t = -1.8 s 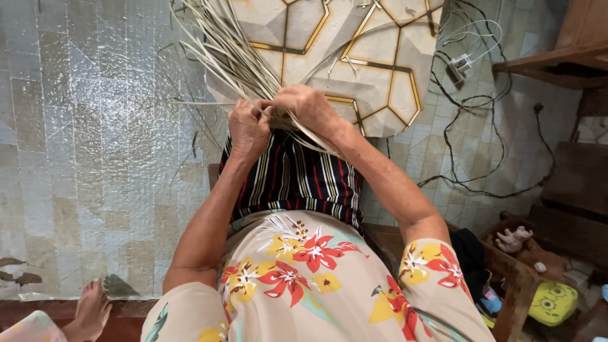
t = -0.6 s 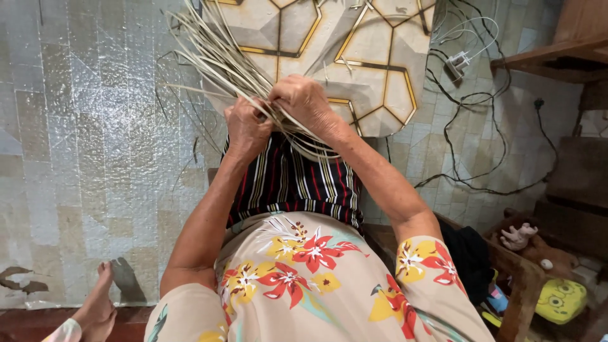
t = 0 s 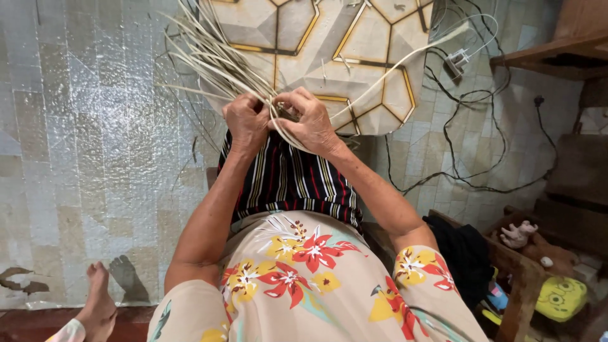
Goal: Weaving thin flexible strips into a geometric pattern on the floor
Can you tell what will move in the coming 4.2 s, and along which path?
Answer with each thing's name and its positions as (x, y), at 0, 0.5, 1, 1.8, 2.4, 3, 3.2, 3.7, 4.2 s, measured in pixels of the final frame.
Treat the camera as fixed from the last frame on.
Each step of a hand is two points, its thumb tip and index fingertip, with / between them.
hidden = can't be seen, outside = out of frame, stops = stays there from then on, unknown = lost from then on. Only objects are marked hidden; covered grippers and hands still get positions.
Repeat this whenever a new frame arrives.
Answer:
bundle of pale weaving strips: (258, 90) (256, 91) (259, 85) (261, 86) (256, 81) (243, 75) (238, 61) (257, 100) (257, 100)
single long pale strip: hidden hidden hidden hidden hidden outside outside (273, 152) (258, 129)
left hand: (273, 104)/(269, 105) (273, 103)/(268, 107) (274, 100)/(270, 103) (264, 91)/(251, 101) (269, 93)/(259, 103) (285, 105)/(273, 112) (286, 114)/(274, 111) (274, 109)/(280, 110) (154, 40)/(157, 46)
right hand: (272, 123)/(272, 100) (376, 78)/(373, 86) (287, 132)/(289, 123) (289, 119)/(286, 118) outside (222, 14)/(237, 15) (214, 90)/(230, 71) (277, 161)/(283, 163) (360, 191)/(357, 190)

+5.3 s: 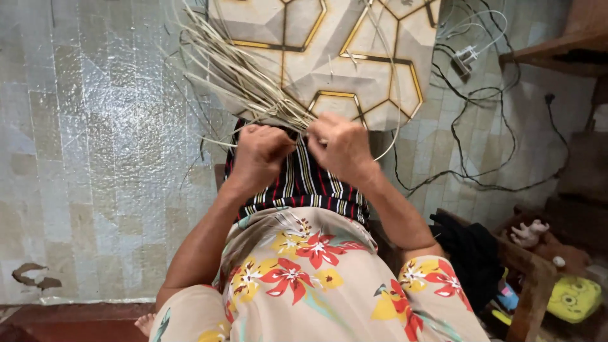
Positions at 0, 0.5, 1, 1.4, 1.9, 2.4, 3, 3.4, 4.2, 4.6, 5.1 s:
bundle of pale weaving strips: (268, 98) (268, 98) (268, 98) (268, 98) (266, 90) (264, 93) (253, 89) stops
single long pale strip: (299, 139) (312, 121) (351, 117) (305, 128) (376, 108) (366, 112) (369, 103) (371, 104) stops
left hand: (296, 147)/(290, 149) (271, 147)/(272, 145) (285, 128)/(288, 126) (210, 113)/(211, 113) (279, 107)/(274, 108) (275, 106)/(272, 107) (263, 111)/(264, 110) (262, 112)/(264, 110) (264, 113)/(266, 115) (267, 112)/(270, 114) (271, 110)/(267, 115)
right hand: (312, 134)/(316, 137) (428, 59)/(425, 55) (290, 128)/(289, 128) (309, 133)/(308, 130) (295, 99)/(296, 96) (284, 120)/(288, 118) (267, 111)/(258, 105) (264, 115)/(256, 105) (261, 109)/(263, 111) (271, 105)/(266, 110) (274, 128)/(274, 125)

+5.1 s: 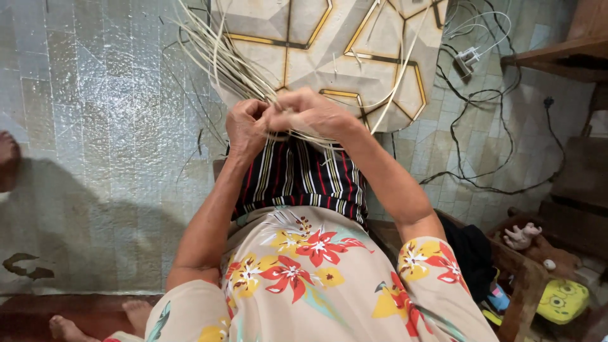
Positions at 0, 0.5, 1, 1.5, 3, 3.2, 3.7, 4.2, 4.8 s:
bundle of pale weaving strips: (257, 89) (264, 94) (262, 92) (264, 94) (265, 83) (265, 84) (268, 88) (273, 79) (266, 76)
single long pale strip: (380, 103) (372, 104) (373, 104) (372, 105) (373, 110) (372, 110) (169, 37) (167, 44) (166, 48)
left hand: (274, 108)/(270, 112) (274, 106)/(269, 114) (278, 107)/(273, 110) (280, 109)/(274, 109) (281, 95)/(277, 102) (278, 95)/(275, 107) (278, 97)/(277, 108) (290, 92)/(285, 97) (283, 98)/(279, 94)
right hand: (278, 128)/(278, 124) (361, 91)/(364, 83) (429, 91)/(482, 70) (286, 131)/(287, 118) (290, 111)/(295, 106) (291, 106)/(292, 104) (289, 137)/(290, 139) (292, 112)/(292, 115) (276, 87)/(278, 82)

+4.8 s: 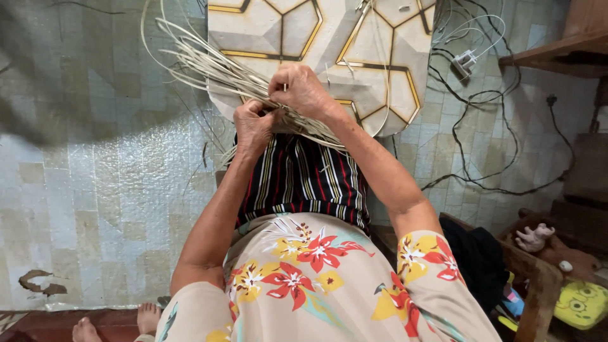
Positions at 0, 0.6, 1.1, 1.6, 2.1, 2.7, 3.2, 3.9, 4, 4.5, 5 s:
single long pale strip: (166, 69) (163, 66) (167, 74) (165, 70) (171, 78) (169, 77) (231, 121) hidden hidden hidden hidden
left hand: (278, 110)/(275, 107) (280, 108)/(271, 115) (274, 101)/(273, 111) (273, 102)/(274, 113) (285, 104)/(281, 98) (282, 105)/(277, 102) (272, 101)/(275, 103) (265, 107)/(248, 116) (274, 103)/(263, 107) (286, 107)/(278, 105) (281, 108)/(277, 106)
right hand: (271, 100)/(272, 96) (269, 96)/(264, 96) (287, 107)/(289, 109) (286, 135)/(290, 139) (292, 120)/(295, 119) (280, 103)/(283, 96) (252, 135)/(244, 132) (282, 111)/(284, 109) (280, 110)/(285, 108) (281, 109)/(287, 110) (280, 109)/(286, 104)

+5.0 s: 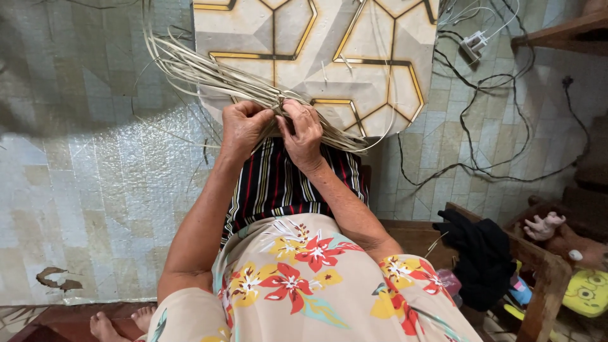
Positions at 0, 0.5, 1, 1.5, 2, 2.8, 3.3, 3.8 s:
right hand: (275, 114)/(281, 109) (277, 114)/(291, 94) (277, 113)/(292, 92) (275, 114)/(292, 92) (280, 114)/(273, 108) (279, 114)/(272, 108) (268, 123)/(271, 122) (272, 125)/(271, 124)

